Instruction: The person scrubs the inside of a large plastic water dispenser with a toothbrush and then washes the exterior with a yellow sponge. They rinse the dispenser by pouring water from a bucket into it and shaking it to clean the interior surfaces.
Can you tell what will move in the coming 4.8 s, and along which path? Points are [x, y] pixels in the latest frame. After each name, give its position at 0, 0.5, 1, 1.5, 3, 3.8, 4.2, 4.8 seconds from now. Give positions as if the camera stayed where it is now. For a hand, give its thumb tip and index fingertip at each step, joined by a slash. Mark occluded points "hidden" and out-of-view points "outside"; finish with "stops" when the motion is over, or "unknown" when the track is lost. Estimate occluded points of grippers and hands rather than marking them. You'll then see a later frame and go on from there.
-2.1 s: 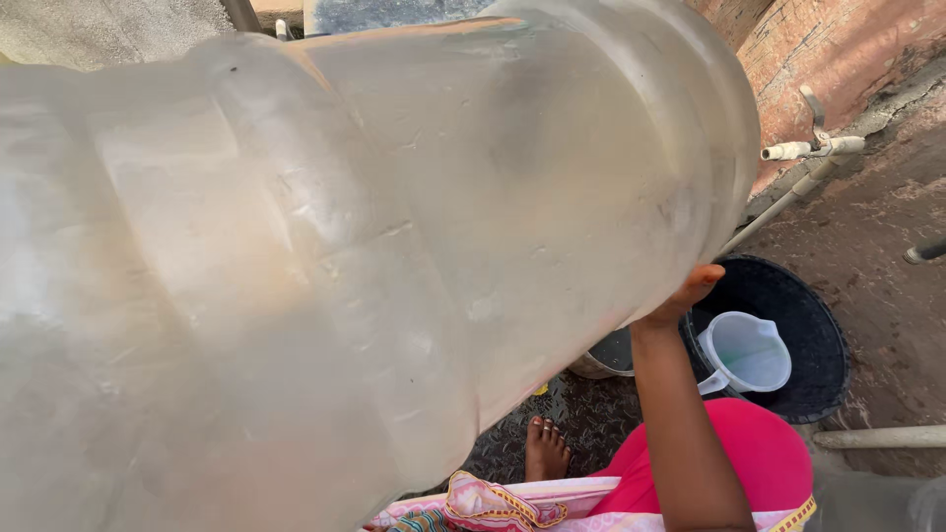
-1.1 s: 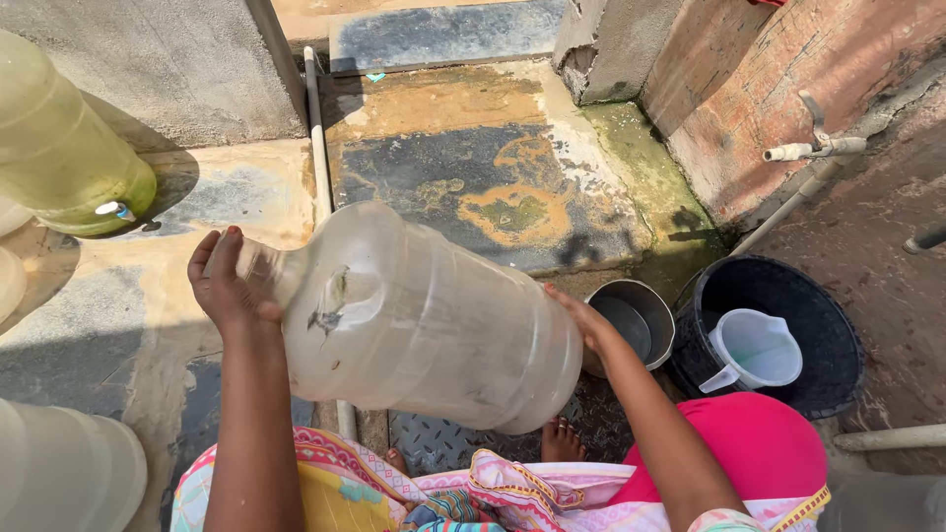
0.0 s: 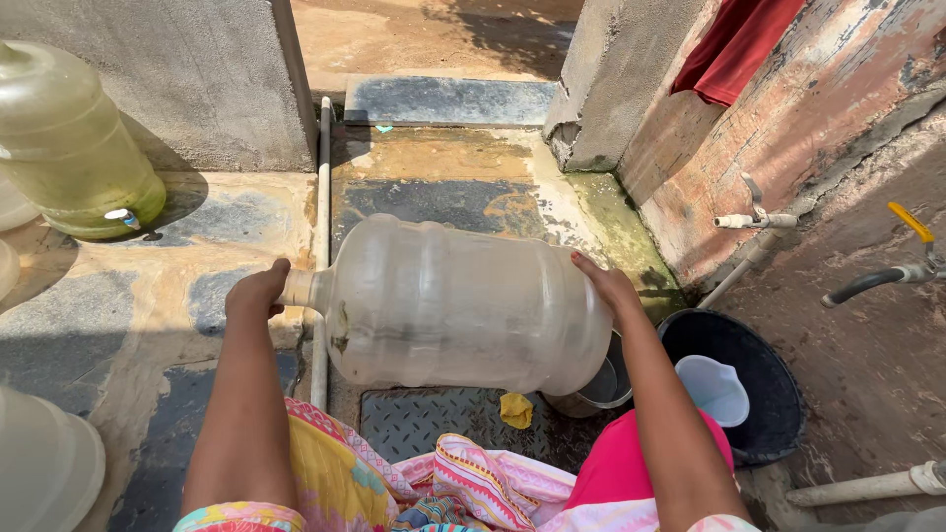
large clear plastic water jug: [458, 307] [503, 170] [445, 313] [498, 190] [445, 317] [450, 221] [437, 242] [478, 172]
left hand: [285, 257]/[279, 291] [199, 173]/[228, 184] [280, 256]/[266, 284] [189, 182]/[205, 199] [287, 263]/[276, 284] [228, 210]/[252, 237] [241, 223]/[243, 234] [238, 180]/[256, 198]
right hand: [576, 257]/[592, 281] [654, 216]/[632, 192] [553, 261]/[563, 285] [629, 225]/[615, 205] [550, 261]/[566, 286] [622, 233]/[605, 223] [581, 234]/[578, 243] [671, 198]/[647, 179]

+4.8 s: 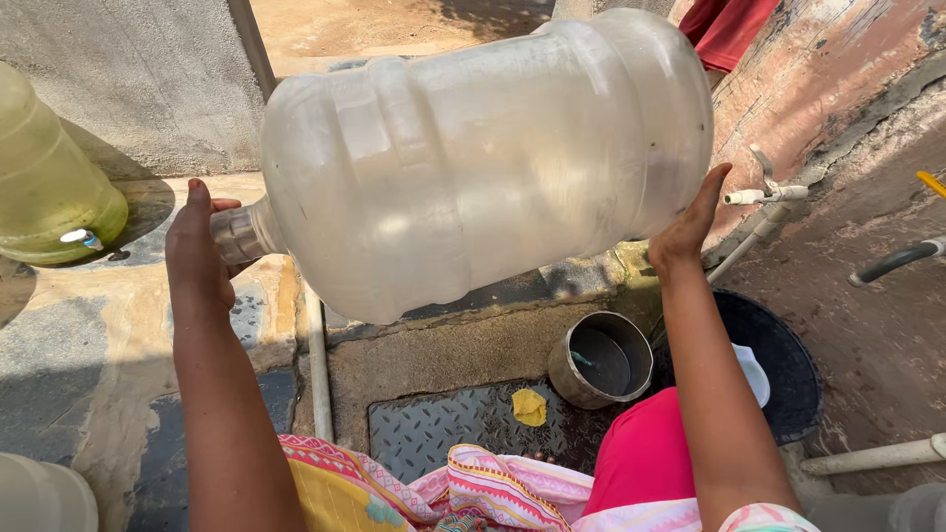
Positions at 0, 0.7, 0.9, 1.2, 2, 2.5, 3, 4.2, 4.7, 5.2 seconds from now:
large clear plastic water jug: [480, 163] [434, 162] [480, 195] [439, 218] [495, 187] [429, 321] [475, 187] [506, 180] [460, 316] [542, 179]
left hand: [197, 194]/[223, 212] [126, 216]/[150, 200] [135, 227]/[165, 226] [193, 249]/[209, 265] [128, 221]/[137, 218] [257, 286]/[236, 327] [152, 227]/[158, 223] [178, 221]/[190, 213] [282, 265]/[281, 295] [220, 215]/[223, 211]
right hand: [708, 178]/[673, 154] [711, 187]/[659, 156] [678, 200]/[642, 172] [640, 208]/[608, 198] [702, 205]/[659, 166] [548, 254]/[555, 265] [680, 202]/[649, 169] [716, 205]/[669, 164] [576, 244]/[579, 257] [742, 202]/[695, 171]

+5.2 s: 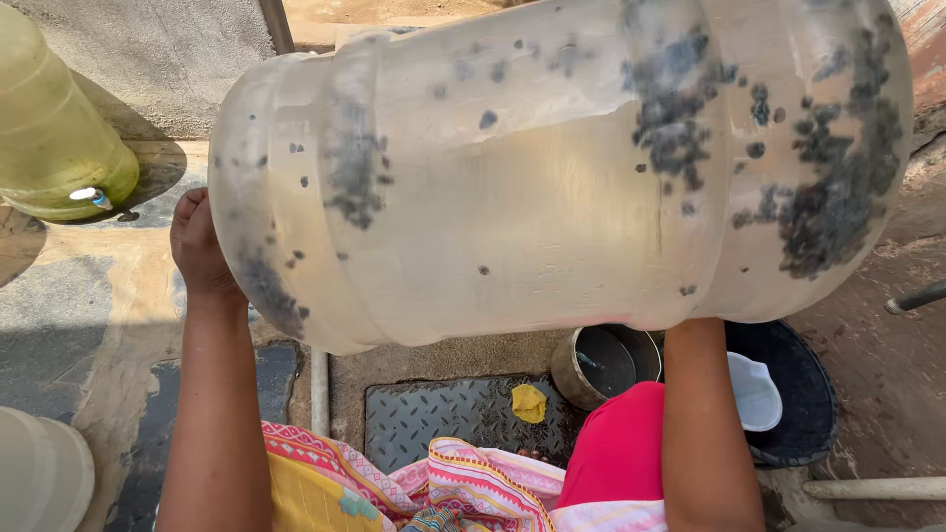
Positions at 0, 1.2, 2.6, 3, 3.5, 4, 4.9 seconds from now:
large clear plastic water jug: [554, 170] [489, 163] [464, 306] [495, 148] [470, 275] [504, 156] [461, 154]
left hand: [209, 190]/[213, 187] [171, 195]/[171, 193] [282, 244]/[272, 281] [144, 192]/[160, 187] [265, 231]/[269, 262] [151, 214]/[169, 189] [146, 187]/[158, 169]
right hand: [778, 208]/[728, 169] [732, 208]/[699, 169] [588, 245]/[600, 268] [767, 234]/[721, 175] [619, 224]/[620, 239] [755, 250]/[737, 178] [714, 215]/[672, 179]

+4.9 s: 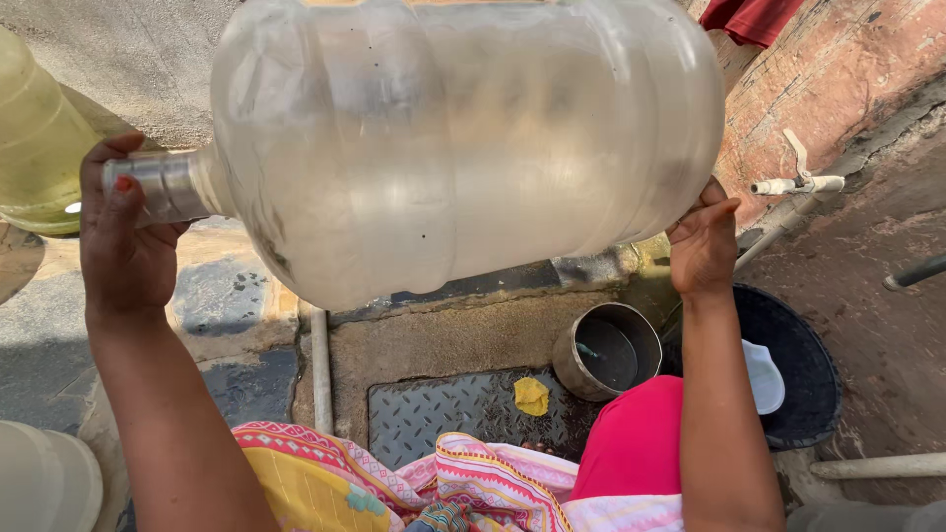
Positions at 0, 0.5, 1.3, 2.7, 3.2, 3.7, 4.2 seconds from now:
large clear plastic water jug: [458, 145] [475, 167] [525, 160] [476, 178] [457, 186] [489, 170] [454, 219]
left hand: [140, 184]/[152, 166] [149, 194]/[170, 192] [140, 178]/[156, 182] [210, 197]/[215, 209] [201, 217]/[196, 214] [177, 190]/[189, 204] [203, 209]/[205, 213]
right hand: [719, 203]/[675, 167] [744, 199]/[671, 162] [778, 205]/[722, 155] [706, 211]/[669, 178] [667, 220]/[652, 193] [737, 222]/[691, 183] [649, 222]/[633, 213]

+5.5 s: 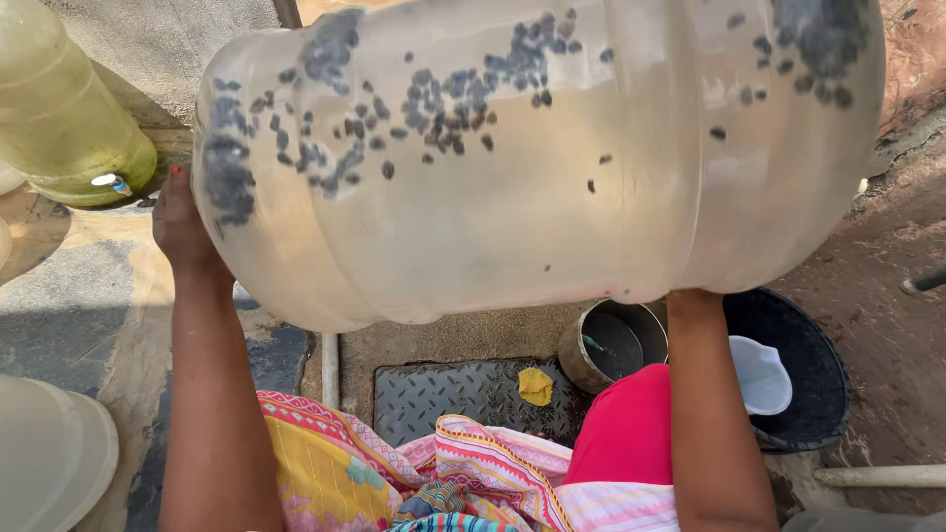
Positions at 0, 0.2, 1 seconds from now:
large clear plastic water jug: [535, 155] [525, 160] [476, 137]
left hand: [172, 170]/[187, 154] [167, 173]/[197, 167] [160, 189]/[152, 175]
right hand: [770, 199]/[726, 148] [748, 207]/[709, 166] [750, 217]/[696, 172]

